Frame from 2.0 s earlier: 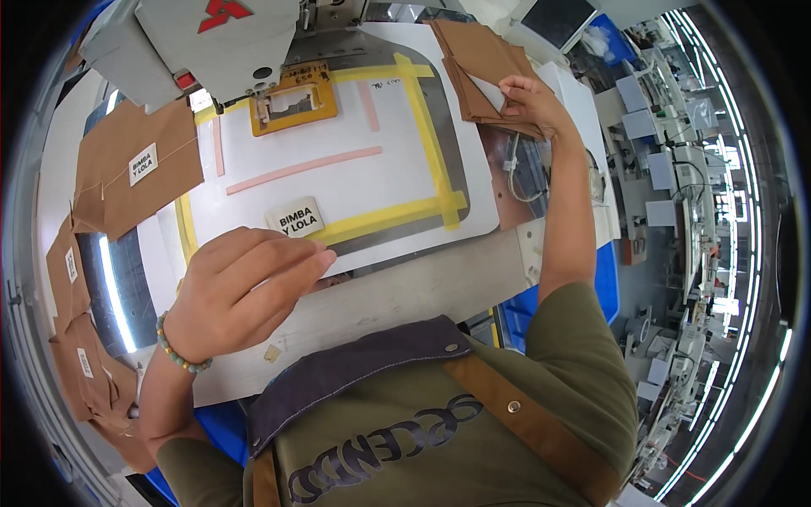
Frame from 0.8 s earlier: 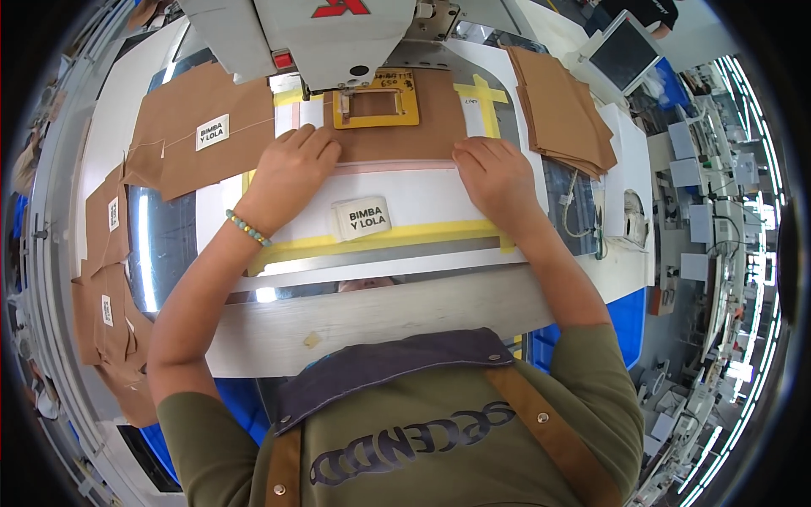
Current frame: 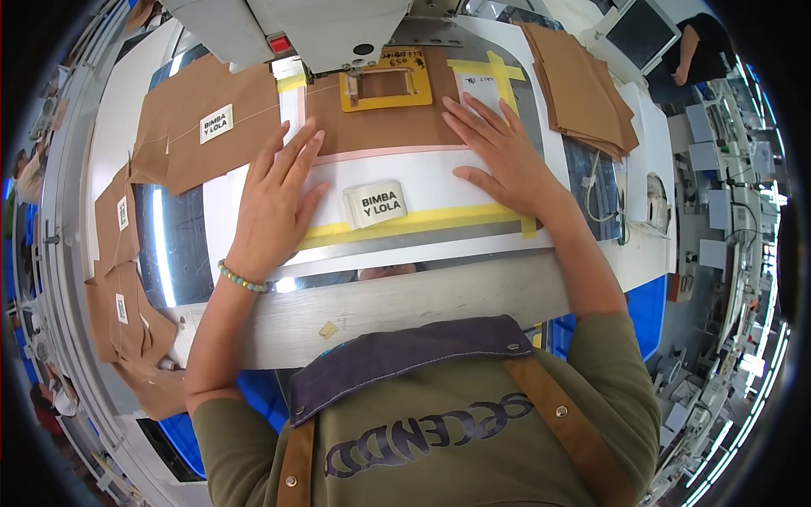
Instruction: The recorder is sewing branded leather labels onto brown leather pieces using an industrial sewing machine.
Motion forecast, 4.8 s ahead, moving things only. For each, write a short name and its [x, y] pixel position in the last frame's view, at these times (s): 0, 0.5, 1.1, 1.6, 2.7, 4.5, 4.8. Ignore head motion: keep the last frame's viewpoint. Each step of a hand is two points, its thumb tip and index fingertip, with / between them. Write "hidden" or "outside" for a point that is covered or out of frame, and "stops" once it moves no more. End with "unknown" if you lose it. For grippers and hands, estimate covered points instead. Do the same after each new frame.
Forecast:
white Bimba y Lola label: [378, 203] [378, 203] [378, 203] [378, 203] [377, 203] [380, 90] [380, 90]
left hand: [320, 186]/[323, 136] [319, 189]/[321, 137] [320, 190]/[321, 144] [320, 191]/[322, 141] [324, 198]/[333, 161] [361, 145]/[364, 97] [358, 139]/[359, 98]

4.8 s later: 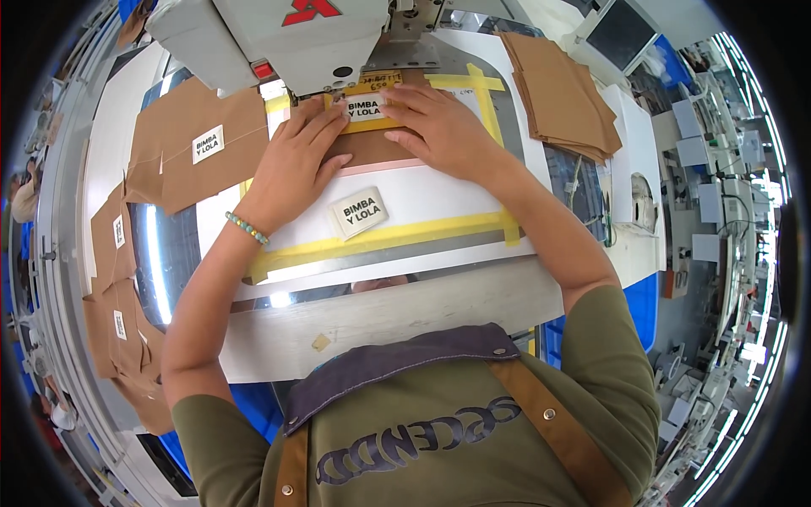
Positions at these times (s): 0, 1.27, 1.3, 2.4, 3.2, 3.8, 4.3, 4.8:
brown leather piece: [370, 133] [370, 133] [370, 133] [373, 112] [372, 118] [370, 114] [362, 106] [347, 106]
white Bimba y Lola label: [364, 108] [359, 108] [359, 107] [360, 90] [352, 103] [351, 99] [349, 92] [349, 92]
left hand: [344, 157]/[344, 117] [307, 178]/[318, 145] [305, 177]/[316, 145] [318, 156]/[323, 112] [341, 140]/[355, 111] [344, 136]/[354, 109] [313, 131]/[304, 96] [279, 145]/[283, 111]
right hand: [388, 139]/[388, 113] [367, 144]/[358, 122] [367, 143]/[358, 121] [469, 66]/[466, 54] [482, 71]/[477, 62] [481, 73]/[476, 66] [479, 75]/[474, 67] [589, 101]/[584, 92]

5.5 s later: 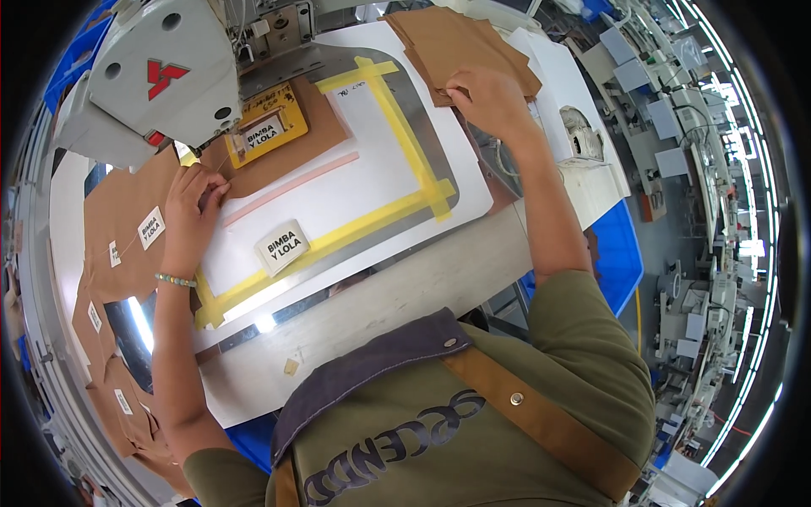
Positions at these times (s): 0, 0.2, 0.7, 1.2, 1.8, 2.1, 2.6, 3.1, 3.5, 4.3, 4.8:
brown leather piece: [272, 139] [252, 151] [121, 235] [128, 228] stops
brown leather piece: [459, 53] [455, 52] [453, 45] [417, 57] [359, 97] [324, 128] [271, 149] [271, 151] stops
brown leather piece: hidden hidden hidden hidden [426, 72] [414, 74] [406, 90] [444, 64] stops
white Bimba y Lola label: [261, 133] [245, 142] [128, 236] [130, 227] stops
left hand: [222, 191]/[216, 186] [198, 193]/[195, 189] [112, 292]/[109, 285] [206, 249]/[203, 225] [338, 176]/[345, 139] [283, 188]/[287, 179] [229, 231]/[228, 207] [249, 242]/[233, 201] [251, 239]/[234, 192] [247, 252]/[229, 203] [248, 247]/[230, 201]
right hand: [450, 92]/[453, 89] [455, 87]/[454, 84] [463, 53]/[459, 46] [381, 84]/[380, 80] [357, 180]/[348, 175] [369, 169]/[360, 146] [437, 67]/[446, 52] [469, 49]/[479, 28] [345, 179]/[326, 133] [348, 192]/[329, 141] unknown

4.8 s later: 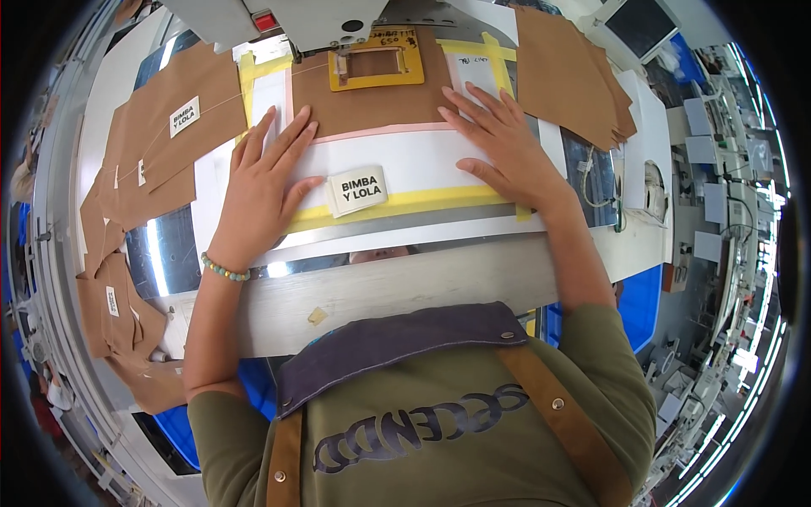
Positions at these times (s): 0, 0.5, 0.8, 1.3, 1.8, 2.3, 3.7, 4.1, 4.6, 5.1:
left hand: [315, 179]/[313, 122] [320, 167]/[313, 112] [323, 161]/[314, 107] [317, 165]/[307, 104] [321, 172]/[319, 116] [311, 159]/[306, 98] [313, 185]/[299, 131] [307, 183]/[295, 125] [308, 182]/[295, 128] [331, 209]/[327, 150]

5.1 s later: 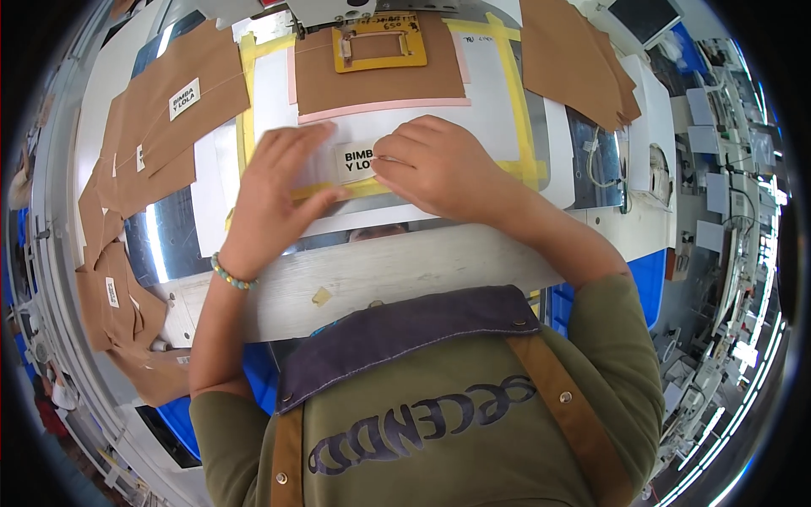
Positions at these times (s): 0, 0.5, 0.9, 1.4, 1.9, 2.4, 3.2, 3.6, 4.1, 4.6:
brown leather piece: [378, 66] [378, 66] [378, 66] [378, 66] [378, 66] [378, 66] [378, 66] [378, 66] [378, 66] [380, 42]
white Bimba y Lola label: [362, 161] [368, 154] [367, 153] [365, 55] [366, 43] [370, 40] [370, 41] [375, 40] [382, 19] [381, 11]
white Bimba y Lola label: hidden hidden hidden [327, 125] [382, 153] [398, 149] stops
white Bimba y Lola label: hidden hidden hidden [349, 127] [402, 167] [421, 169] stops
white Bimba y Lola label: hidden hidden hidden [381, 137] [420, 187] stops
left hand: [334, 185]/[330, 124] [347, 179]/[356, 121] [341, 166]/[351, 149] [362, 139]/[354, 76] [366, 137]/[381, 94] [354, 102]/[358, 55] [303, 93]/[307, 68] [299, 93]/[302, 69] [296, 95]/[302, 61] [315, 92]/[325, 47]
right hand: [390, 179]/[388, 169] [399, 171]/[391, 160] [378, 171]/[387, 157] [399, 64]/[388, 52] [390, 67]/[377, 58] [414, 74]/[402, 55] [397, 64]/[367, 57] [392, 67]/[362, 59] [366, 63]/[356, 44] [467, 23]/[461, 3]

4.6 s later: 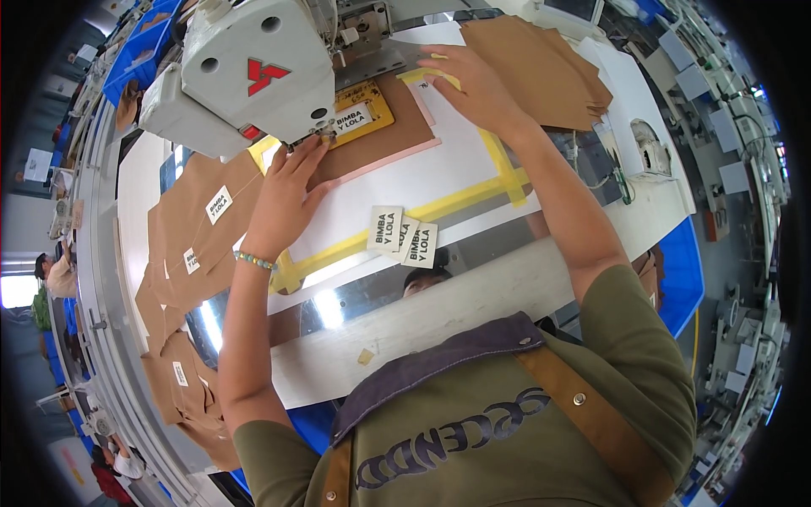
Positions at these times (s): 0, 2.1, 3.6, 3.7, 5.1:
brown leather piece: [359, 137] [343, 141] [227, 198] stops
brown leather piece: [528, 74] [528, 74] [449, 109] [439, 110] [365, 152]
white Bimba y Lola label: [351, 122] [351, 122] [231, 198] stops
left hand: [327, 184]/[322, 144] [310, 183]/[293, 151] [200, 244]/[198, 220] [211, 238]/[208, 210] [332, 236]/[325, 193]
right hand: [429, 84]/[418, 67] [408, 138]/[398, 129] [431, 164]/[423, 164] [420, 168]/[414, 168] [456, 185]/[429, 148]

